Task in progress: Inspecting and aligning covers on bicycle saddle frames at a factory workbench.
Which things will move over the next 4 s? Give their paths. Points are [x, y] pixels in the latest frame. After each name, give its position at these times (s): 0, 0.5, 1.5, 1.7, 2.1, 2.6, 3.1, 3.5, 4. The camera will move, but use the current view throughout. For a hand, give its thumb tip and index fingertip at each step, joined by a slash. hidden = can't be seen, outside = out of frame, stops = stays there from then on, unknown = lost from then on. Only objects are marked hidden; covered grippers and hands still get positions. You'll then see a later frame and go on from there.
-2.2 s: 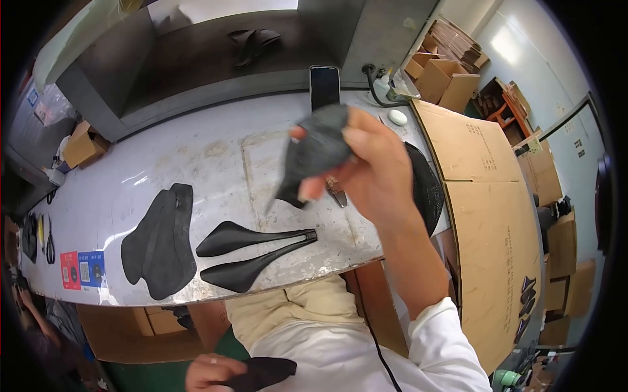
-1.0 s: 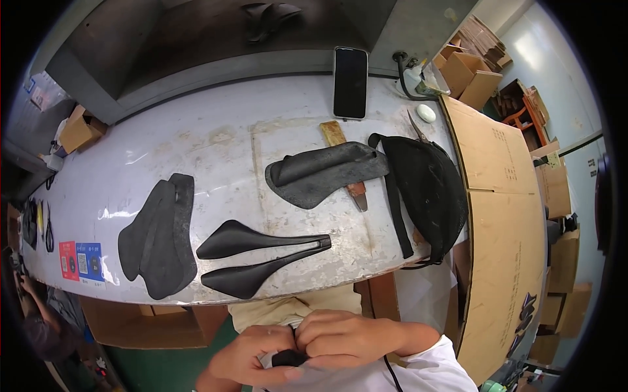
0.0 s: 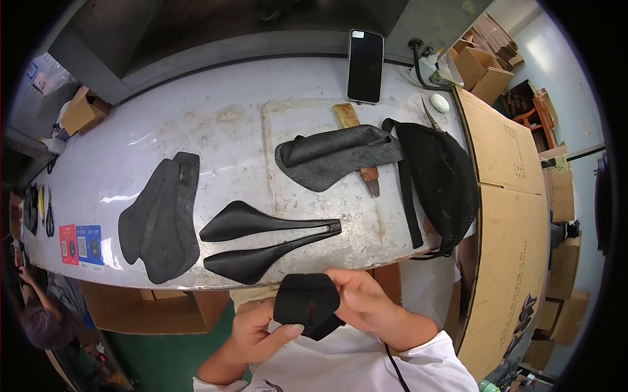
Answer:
black saddle cover with center slit: [308, 304] [322, 313] [304, 343] [279, 357] [273, 365] [302, 334] [306, 344] [311, 329] [308, 325]
left hand: [300, 329]/[301, 312] [299, 330]/[296, 324] [284, 370]/[276, 355] outside/[290, 391] outside [315, 391]/[314, 381] [315, 367]/[289, 347] [260, 367]/[240, 354] [286, 357]/[293, 324]
right hand: [340, 295]/[312, 288] [355, 298]/[328, 306] [332, 363]/[339, 347] outside/[333, 383] [335, 356]/[323, 334] [316, 334]/[334, 329] [324, 347]/[340, 345] [374, 324]/[370, 330] [354, 338]/[348, 337]

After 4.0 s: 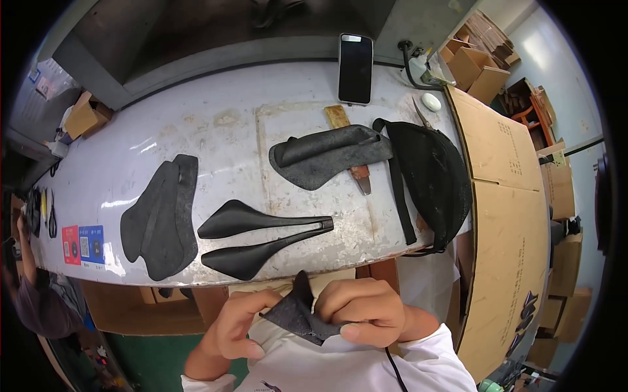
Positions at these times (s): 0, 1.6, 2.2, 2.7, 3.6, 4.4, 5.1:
black saddle cover with center slit: [299, 315] [211, 343] [258, 354] [265, 267] [256, 238] [258, 233] [295, 308]
black split saddle frame: [255, 237] [255, 237] [255, 237] [255, 237] hidden hidden [237, 326]
left hand: [277, 345]/[286, 315] [174, 359]/[176, 329] outside [229, 281]/[200, 248] [219, 274]/[193, 231] [221, 267]/[185, 235] [225, 340]/[218, 317]
right hand: [344, 328]/[339, 328] [322, 355]/[322, 307] [314, 307]/[315, 302] [351, 254]/[351, 250] [331, 232]/[346, 239] [329, 229]/[335, 221] [370, 227]/[288, 240]

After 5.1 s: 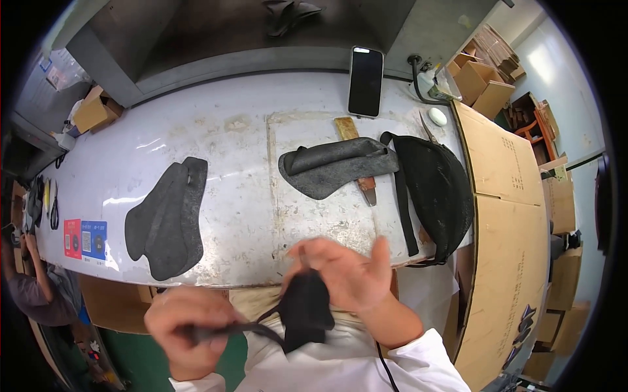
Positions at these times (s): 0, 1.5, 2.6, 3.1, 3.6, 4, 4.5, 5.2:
black saddle cover with center slit: [299, 314] [296, 336] [403, 303] [351, 344] [368, 355] [367, 350] [370, 338] [381, 294]
black split saddle frame: [240, 330] [352, 309] [403, 292] [406, 277] [404, 307] [397, 305] [400, 280] [384, 278]
left hand: [229, 344]/[222, 320] [242, 318]/[243, 312] [295, 320]/[303, 313] [285, 320]/[292, 308] [300, 335]/[309, 324] [300, 335]/[305, 327] [303, 334]/[318, 301] [292, 335]/[308, 309]
right hand: [374, 237]/[294, 248] [397, 304]/[395, 293] [319, 319]/[329, 303] [320, 327]/[320, 314] [322, 334]/[328, 327] [325, 333]/[329, 326] [326, 331]/[320, 326] [329, 310]/[338, 301]

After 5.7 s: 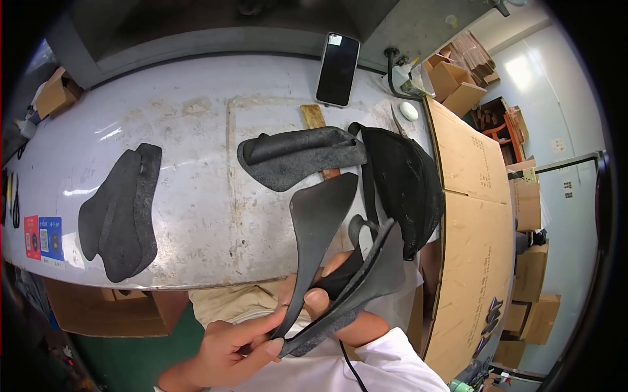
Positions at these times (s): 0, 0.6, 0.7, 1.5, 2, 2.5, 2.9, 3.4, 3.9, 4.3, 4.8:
black saddle cover with center slit: [341, 277] [311, 276] [310, 276] [318, 303] [308, 333] [291, 346] [280, 354] [285, 356] [264, 295] [256, 306] [263, 310]
black split saddle frame: [336, 262] [302, 287] [301, 285] [299, 308] [300, 320] [281, 326] [283, 339] [291, 334] [235, 284] [270, 262] [263, 256]
left hand: [275, 342]/[282, 311] [262, 280]/[241, 231] [263, 280]/[244, 232] [264, 309]/[248, 250] [260, 322]/[253, 260] [281, 339]/[286, 285] [281, 343]/[278, 317] [281, 341]/[282, 316] [247, 315]/[178, 248] [278, 344]/[195, 284] [221, 332]/[209, 311]
right hand: [303, 294]/[321, 275] [262, 330]/[263, 306] [263, 328]/[266, 304] [310, 305]/[304, 296] [304, 305]/[308, 296] [289, 335]/[293, 321] [297, 353]/[301, 324] [299, 350]/[301, 307] [323, 300]/[310, 291] [270, 331]/[274, 322] [311, 290]/[290, 294]

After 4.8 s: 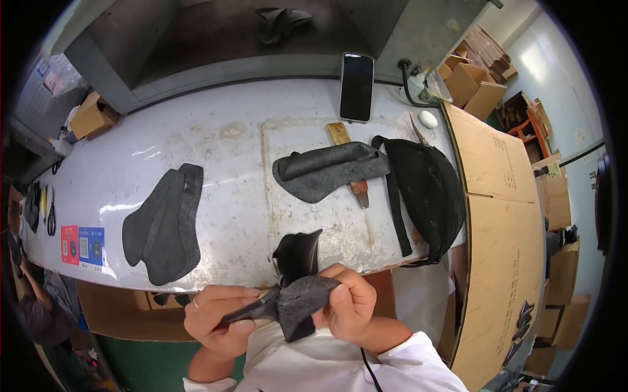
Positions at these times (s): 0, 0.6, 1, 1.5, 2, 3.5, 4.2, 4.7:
black saddle cover with center slit: [296, 304] [271, 299] [322, 310] [328, 277] [328, 296] [353, 314] [357, 310] [352, 283]
black split saddle frame: [297, 257] [338, 236] [289, 278] [315, 322] [319, 324] [316, 347] [330, 348] [324, 335]
left hand: [258, 321]/[248, 305] [183, 360]/[182, 330] [254, 345]/[224, 301] [275, 353]/[278, 286] [300, 349]/[304, 289] [294, 359]/[321, 319] [308, 350]/[330, 320] [295, 347]/[303, 309]
right hand: [340, 287]/[321, 292] [371, 254]/[360, 237] [372, 265]/[342, 266] [310, 326]/[300, 319] [346, 310]/[339, 306] [335, 326]/[327, 318] [329, 333]/[331, 321] [322, 328]/[320, 310]

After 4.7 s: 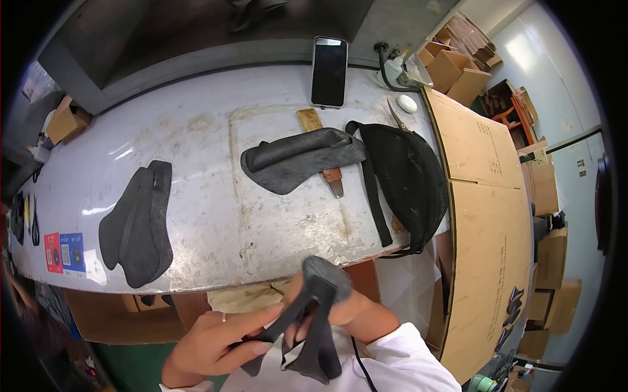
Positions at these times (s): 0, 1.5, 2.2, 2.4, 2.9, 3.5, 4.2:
black saddle cover with center slit: [326, 279] [291, 304] [295, 340] [296, 304] [282, 291] [256, 278] [226, 265]
black split saddle frame: [299, 335] [298, 309] [303, 311] [299, 304] [282, 283] [260, 253] [221, 244]
left hand: [270, 348]/[275, 309] [263, 331]/[258, 288] [271, 338]/[273, 299] [269, 337]/[265, 286] [258, 310]/[243, 261] [242, 288]/[211, 243] [212, 278]/[176, 240]
right hand: [297, 328]/[294, 309] [282, 341]/[252, 314] [280, 309]/[265, 310] [286, 336]/[265, 301] [273, 337]/[252, 278] [278, 310]/[295, 341] [289, 352]/[272, 322]

